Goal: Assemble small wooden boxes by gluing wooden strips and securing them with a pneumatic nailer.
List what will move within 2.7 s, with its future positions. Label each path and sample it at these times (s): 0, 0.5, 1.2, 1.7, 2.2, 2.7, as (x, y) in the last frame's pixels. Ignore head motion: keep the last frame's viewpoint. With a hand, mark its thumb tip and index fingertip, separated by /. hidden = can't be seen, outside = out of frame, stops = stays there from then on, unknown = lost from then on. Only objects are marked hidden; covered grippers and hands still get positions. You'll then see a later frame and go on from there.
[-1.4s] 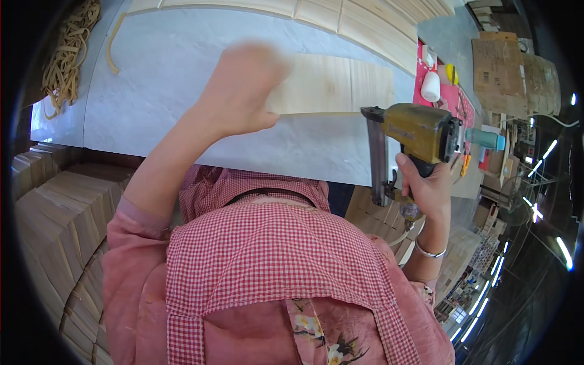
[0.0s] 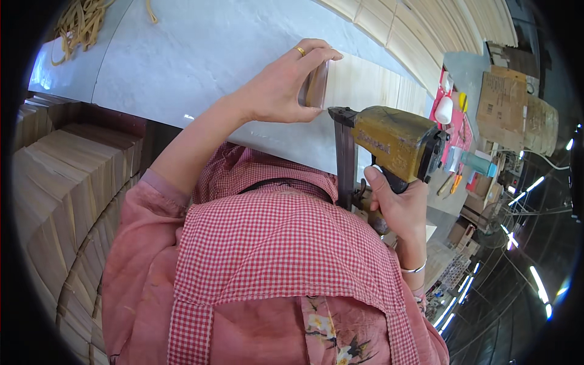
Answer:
yellow pneumatic nailer: (392, 144) (397, 130) (412, 88) (411, 69) (443, 101) hidden
stack of pale wooden pieces: (351, 87) (343, 80) (343, 80) (343, 80) (363, 89) (359, 92)
left hand: (313, 104)/(339, 59) (291, 90)/(309, 38) (257, 86)/(264, 40) (257, 88)/(264, 43) (363, 121)/(373, 94) (357, 112)/(368, 90)
right hand: (370, 168)/(376, 167) (371, 158)/(380, 148) (393, 120)/(401, 109) (398, 101)/(404, 96) (433, 122)/(436, 121) unknown

